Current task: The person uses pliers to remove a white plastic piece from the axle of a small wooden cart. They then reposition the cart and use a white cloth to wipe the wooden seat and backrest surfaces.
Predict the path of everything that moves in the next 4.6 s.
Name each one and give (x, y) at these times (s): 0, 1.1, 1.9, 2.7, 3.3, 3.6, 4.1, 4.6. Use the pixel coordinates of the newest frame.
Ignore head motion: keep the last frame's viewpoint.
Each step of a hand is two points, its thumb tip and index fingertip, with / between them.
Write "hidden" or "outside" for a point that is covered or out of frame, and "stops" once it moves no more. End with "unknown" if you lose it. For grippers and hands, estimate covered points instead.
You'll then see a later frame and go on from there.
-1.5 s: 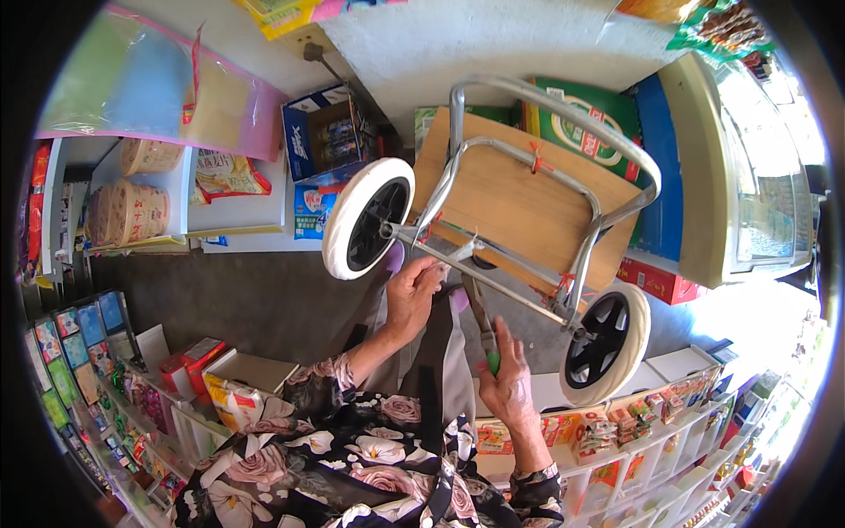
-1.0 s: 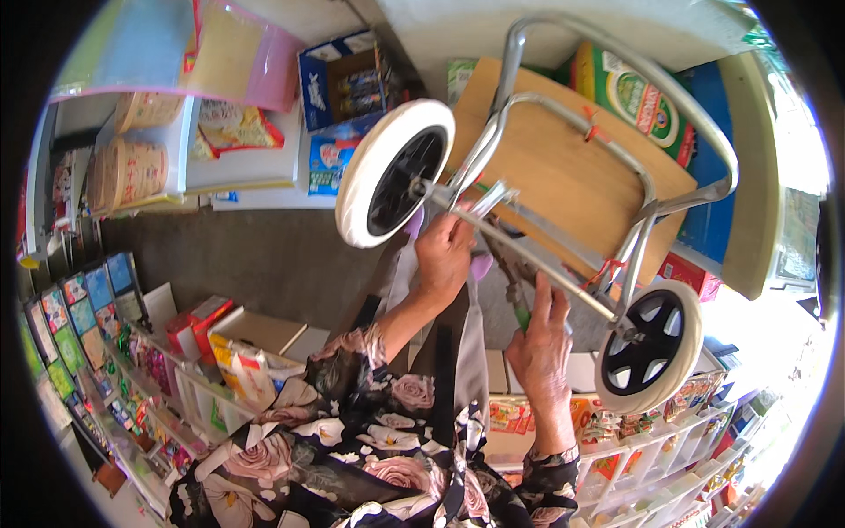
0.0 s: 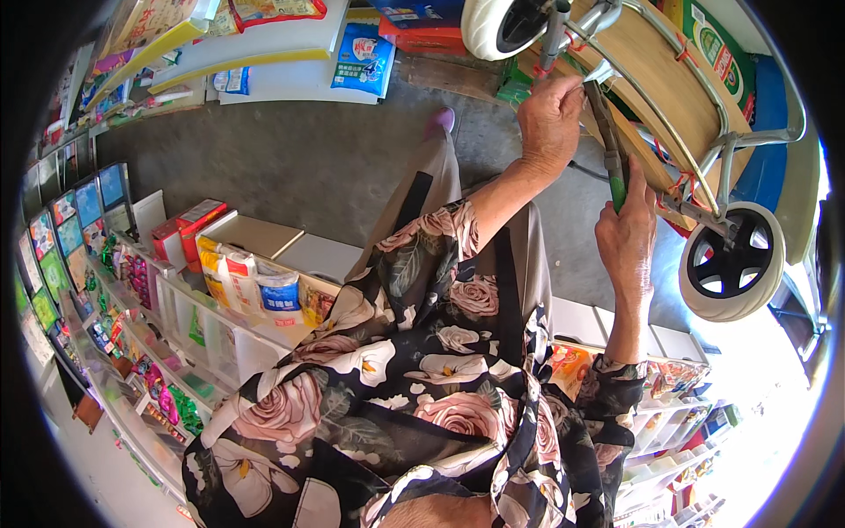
two-wheeled metal cart with wooden boards: (656, 99) (656, 99) (656, 99) (656, 99) (687, 75) (688, 70) (677, 73) (669, 81)
green-handled pliers: (611, 152) (615, 122) (601, 109) (610, 123) (596, 124) (596, 120) (602, 122) (609, 125)
frayed white cloth strip: (597, 73) (578, 57) (580, 57) (583, 149) (538, 80) stops
left hand: (577, 90)/(576, 78) (577, 74)/(575, 66) (589, 69)/(594, 81) (599, 63)/(608, 81) outside outside outside outside
right hand: (619, 214)/(638, 157) (631, 184)/(643, 127) (608, 169)/(639, 121) (625, 175)/(651, 138) (615, 178)/(641, 152) (607, 177)/(623, 170) (601, 171)/(602, 190) (588, 155)/(584, 175)

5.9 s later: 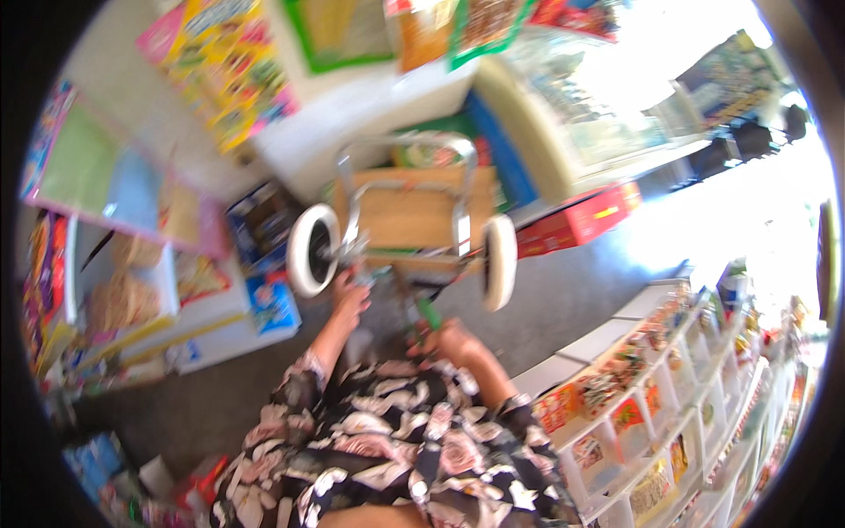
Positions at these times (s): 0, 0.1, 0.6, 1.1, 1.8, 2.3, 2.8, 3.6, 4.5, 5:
green-handled pliers: (421, 312) (421, 316) (431, 310) (405, 299) (380, 320) (271, 346) (270, 182) (343, 138) (345, 142) (341, 136)
frayed white cloth strip: (360, 275) (370, 274) (391, 280) (340, 331) (398, 322) (292, 314) (320, 177) (376, 154) (369, 153) (369, 132)
left hand: (361, 286)/(355, 276) (368, 276)/(364, 273) (390, 310)/(390, 307) (334, 321)/(336, 315) (387, 305)/(386, 314) (283, 333)/(275, 328) (292, 192)/(285, 178) (366, 151)/(361, 137) (383, 142)/(359, 134) (372, 141)/(347, 130)
right hand: (424, 344)/(417, 330) (425, 348)/(416, 333) (437, 346)/(430, 329) (420, 337)/(398, 320) (377, 347)/(379, 340) (361, 303)/(370, 285) (356, 272)/(371, 253) (360, 270)/(373, 243) (363, 273)/(366, 236) (349, 250)/(359, 235)

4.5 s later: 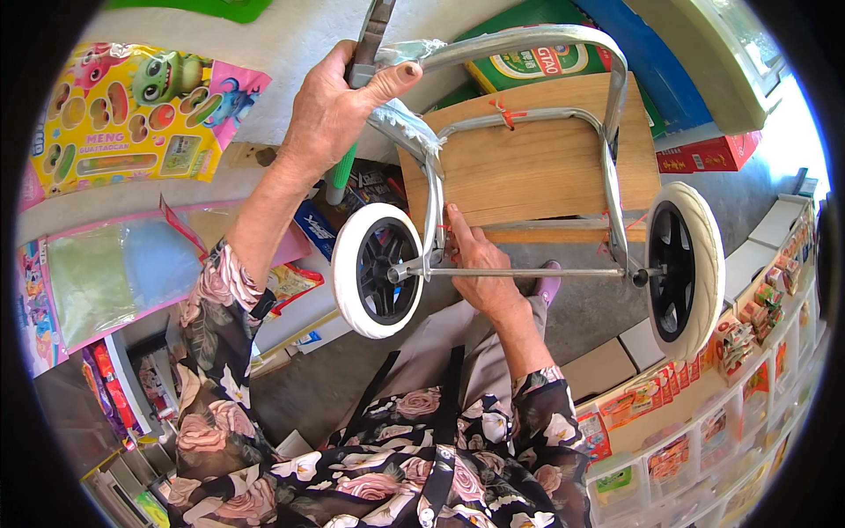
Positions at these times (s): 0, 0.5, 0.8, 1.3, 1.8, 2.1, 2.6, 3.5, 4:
two-wheeled metal cart with wooden boards: (522, 182) (506, 167) (505, 159) (518, 171) stops
green-handled pliers: (357, 92) (353, 83) (356, 71) (282, 113) (252, 313) (387, 369) (526, 390) (598, 473) (611, 473)
frayed white cloth strip: (400, 99) (395, 61) (396, 51) (325, 106) (281, 313) (413, 391) (559, 361) (571, 371) (535, 377)
left hand: (421, 69)/(383, 67) (405, 72)/(366, 69) (403, 63)/(366, 59) (331, 119)/(301, 108) (280, 325)/(264, 301) (390, 394)/(390, 364) (556, 361)/(551, 346) (565, 370)/(565, 366) (527, 373)/(527, 373)
right hand: (466, 258)/(458, 205) (441, 225)/(451, 200) (449, 223)/(458, 195) (523, 316)/(527, 296) (499, 314)/(503, 312) (489, 341)/(491, 325) (506, 433)/(535, 404) (580, 471)/(592, 453) (610, 464)/(605, 464)

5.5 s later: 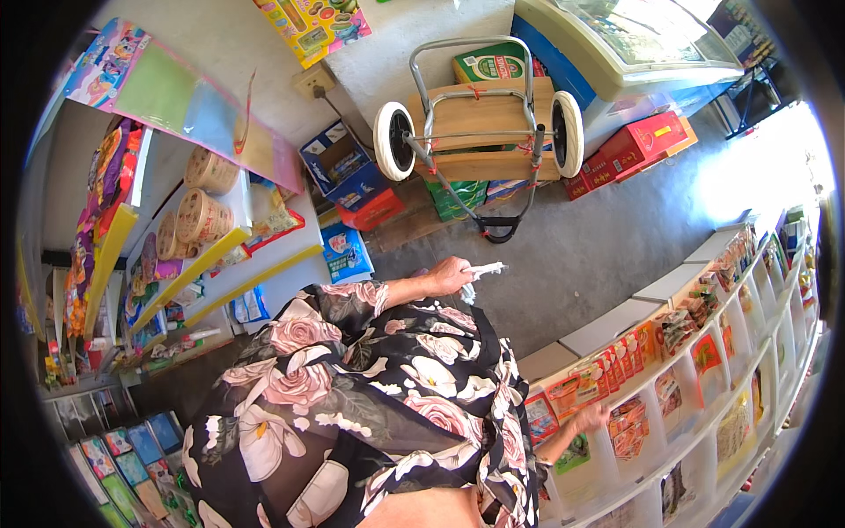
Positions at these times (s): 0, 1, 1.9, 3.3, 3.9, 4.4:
frayed white cloth strip: (478, 276) (464, 310) (471, 317) (471, 305) (471, 304) (477, 281)
left hand: (476, 279)/(469, 283) (410, 173)/(419, 181) (399, 170)/(404, 175) (432, 178)/(434, 169) (403, 201)/(405, 199) (435, 233)/(433, 237)
right hand: (597, 402)/(600, 403) (460, 320)/(458, 313) (473, 328)/(471, 323) (475, 313)/(472, 311) (474, 313)/(470, 310) (486, 287)/(475, 290)

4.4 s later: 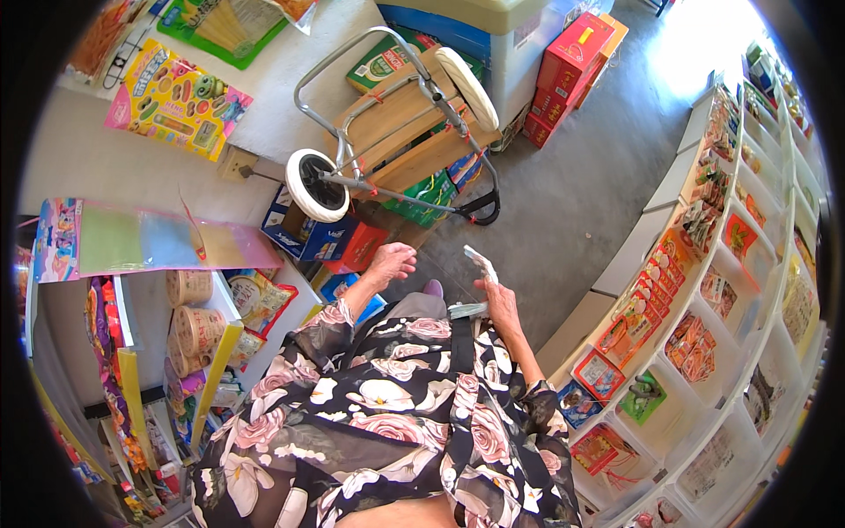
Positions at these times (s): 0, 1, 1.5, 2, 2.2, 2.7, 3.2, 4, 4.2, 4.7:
two-wheeled metal cart with wooden boards: (407, 132) (407, 132) (407, 132) (417, 124) (417, 128) (420, 140) (490, 246) (602, 217) (646, 228) (523, 211)
frayed white cloth strip: (478, 277) (474, 259) (486, 284) (504, 312) (492, 318) (494, 334) (548, 343) (576, 324) (573, 295) (619, 235)
left hand: (415, 250)/(417, 253) (464, 266)/(466, 266) (358, 93)/(359, 82) (367, 50)/(360, 46) (365, 55)/(355, 52) (384, 65)/(360, 73) (489, 267)/(463, 251) (577, 213)/(587, 211) (648, 185)/(668, 188) (416, 241)/(372, 227)
right hand: (488, 280)/(480, 286) (459, 280)/(453, 280) (480, 285)/(474, 283) (494, 318)/(491, 312) (482, 323)/(478, 318) (486, 338)/(483, 333) (535, 344)/(530, 347) (572, 320)/(569, 316) (575, 285)/(563, 278) (642, 218)/(636, 230)

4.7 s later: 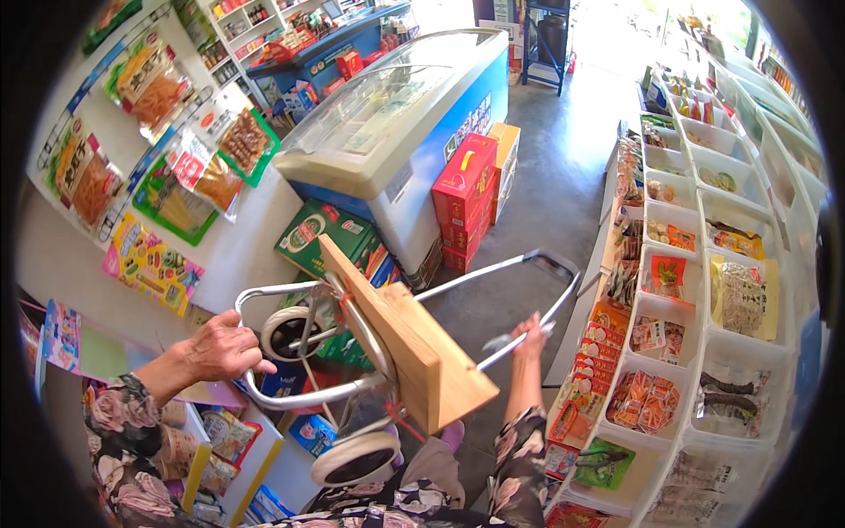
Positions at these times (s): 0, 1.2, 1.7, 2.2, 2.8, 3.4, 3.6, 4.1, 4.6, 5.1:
two-wheeled metal cart with wooden boards: (403, 343) (387, 339) (417, 364) (425, 366) (473, 370) (457, 353) (456, 361) (450, 362) (468, 355) (477, 348)
frayed white cloth strip: (518, 335) (396, 249) (433, 320) (430, 343) (394, 343) (376, 359) (369, 371) (421, 378) (471, 441) (477, 447)
left hand: (272, 372)/(242, 363) (161, 243)/(105, 212) (247, 315)/(232, 248) (266, 297)/(271, 251) (310, 391)/(303, 363) (364, 395)/(359, 397) (359, 394)/(356, 399) (343, 410)/(339, 414) (383, 423)/(388, 430) (414, 428)/(420, 434)
right hand: (538, 312)/(534, 325) (383, 263)/(396, 257) (426, 326)/(422, 318) (420, 355)/(415, 346) (411, 349)/(412, 346) (384, 353)/(385, 352) (377, 362)/(377, 363) (437, 390)/(441, 385) (457, 451)/(454, 457) (450, 447)/(440, 448)

